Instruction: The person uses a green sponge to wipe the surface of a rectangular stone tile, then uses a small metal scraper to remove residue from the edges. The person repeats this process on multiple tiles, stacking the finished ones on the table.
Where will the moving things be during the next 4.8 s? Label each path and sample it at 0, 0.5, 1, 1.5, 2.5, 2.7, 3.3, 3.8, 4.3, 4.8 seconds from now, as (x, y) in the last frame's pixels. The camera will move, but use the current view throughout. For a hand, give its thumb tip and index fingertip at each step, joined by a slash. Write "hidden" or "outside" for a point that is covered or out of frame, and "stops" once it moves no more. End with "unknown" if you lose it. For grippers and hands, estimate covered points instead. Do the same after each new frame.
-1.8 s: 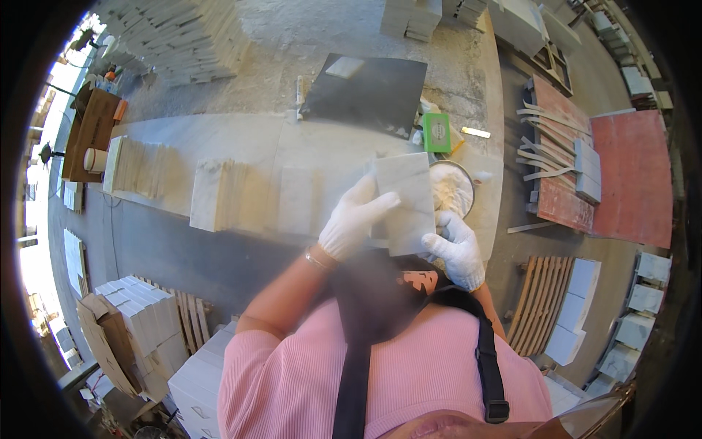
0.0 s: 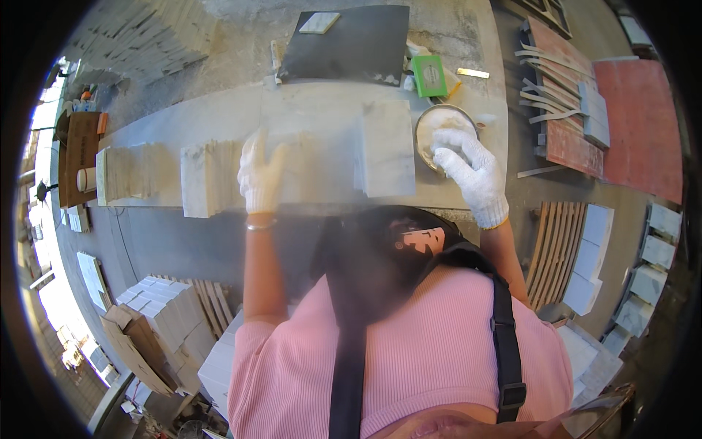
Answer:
white marble tile: (388, 148) (388, 148) (388, 148) (391, 148) (418, 149) (424, 162) (395, 123) (299, 96) (208, 175) (194, 192)
left hand: (283, 151)/(266, 135) (396, 147)/(393, 102) (362, 217)/(379, 189) (358, 189)/(360, 164) (405, 147)/(413, 129) (419, 156)/(428, 137) (359, 105)/(387, 102) (247, 115)/(289, 88) (206, 156)/(205, 141) (212, 170)/(178, 156)
right hand: (442, 156)/(438, 139) (432, 167)/(428, 152) (438, 168)/(433, 152) (423, 172)/(418, 153) (430, 181)/(423, 160) (458, 149)/(449, 138) (475, 126)/(459, 113) (468, 119)/(448, 107) (462, 121)/(444, 108) (455, 127)/(441, 113)

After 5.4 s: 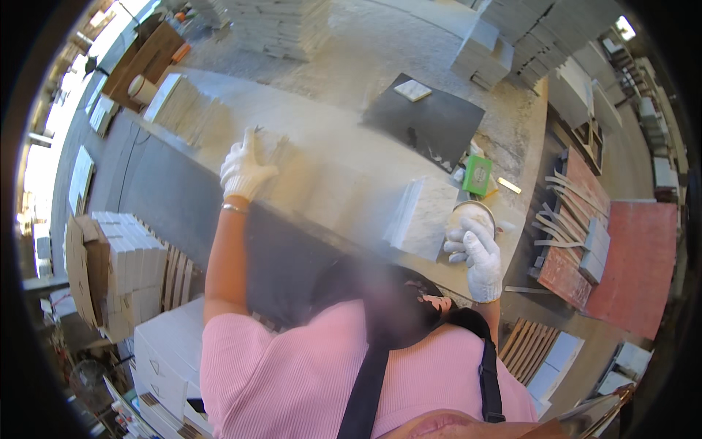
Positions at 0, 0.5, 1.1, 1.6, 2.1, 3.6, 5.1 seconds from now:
left hand: (272, 171)/(250, 128) (282, 156)/(268, 123) (281, 154)/(267, 125) (277, 160)/(263, 128) stops
right hand: (472, 235)/(463, 222) (470, 237)/(462, 224) (403, 213)/(410, 187) (390, 226)/(397, 193) (391, 231)/(398, 198) (391, 224)/(398, 195) (391, 222)/(399, 194)

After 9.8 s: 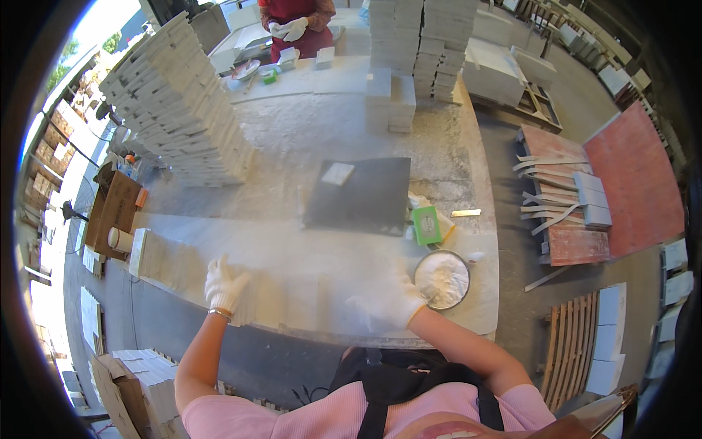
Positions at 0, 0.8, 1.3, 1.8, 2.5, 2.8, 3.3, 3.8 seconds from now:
left hand: (246, 277)/(224, 255) (241, 275)/(219, 252) (241, 265)/(220, 244) (246, 260)/(223, 239) (248, 260)/(222, 235) (247, 259)/(220, 234) (244, 259)/(218, 235) (244, 252)/(216, 229)
right hand: (353, 303)/(357, 277) (351, 329)/(347, 300) (355, 319)/(351, 290) (355, 315)/(347, 285) (355, 272)/(359, 235) (356, 293)/(363, 262) (350, 304)/(360, 270) (352, 308)/(352, 279)

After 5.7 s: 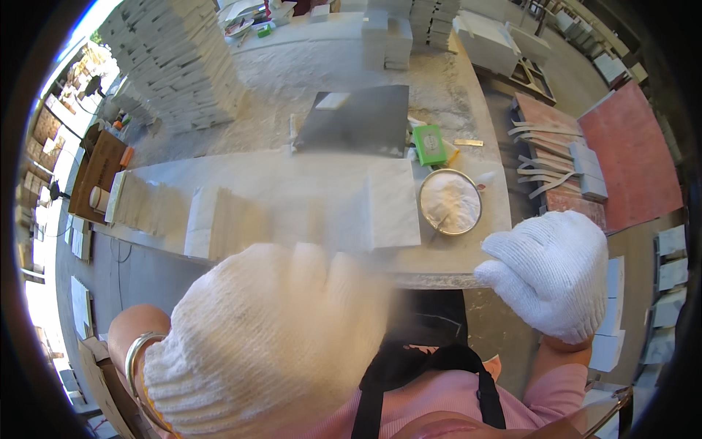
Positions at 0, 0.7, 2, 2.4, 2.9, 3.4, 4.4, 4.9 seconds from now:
white marble tile: (394, 204) (394, 204) (394, 204) (394, 204) (394, 204) (394, 204) (396, 205) (413, 218)
left hand: (363, 355)/(367, 297) (417, 369)/(415, 328) (416, 198)/(417, 165) (397, 199)/(394, 163) (381, 198)/(373, 164) (387, 196)/(381, 163) (390, 250)/(382, 204) (386, 247)/(373, 211)
right hand: (490, 274)/(504, 249) (537, 350)/(563, 316) (458, 266)/(459, 254) (419, 223)/(424, 194) (383, 201)/(391, 166) (395, 204)/(400, 169) (404, 231)/(420, 189) (432, 239)/(445, 194)

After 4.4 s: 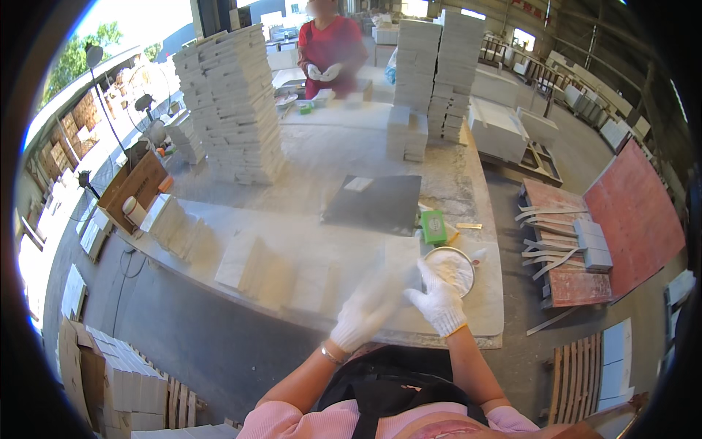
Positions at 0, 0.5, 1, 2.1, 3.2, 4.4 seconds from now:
white marble tile: (400, 271) (412, 280) (436, 330) (463, 320) (432, 269) (406, 259)
left hand: (393, 306)/(389, 269) (389, 298)/(382, 273) (429, 329)/(430, 303) (446, 311)/(459, 301) (429, 274)/(431, 254) (407, 251)/(408, 241)
right hand: (405, 294)/(421, 261) (428, 299)/(442, 265) (457, 322)/(465, 290) (490, 295)/(478, 289) (452, 333)/(452, 311) (474, 318)/(468, 314)

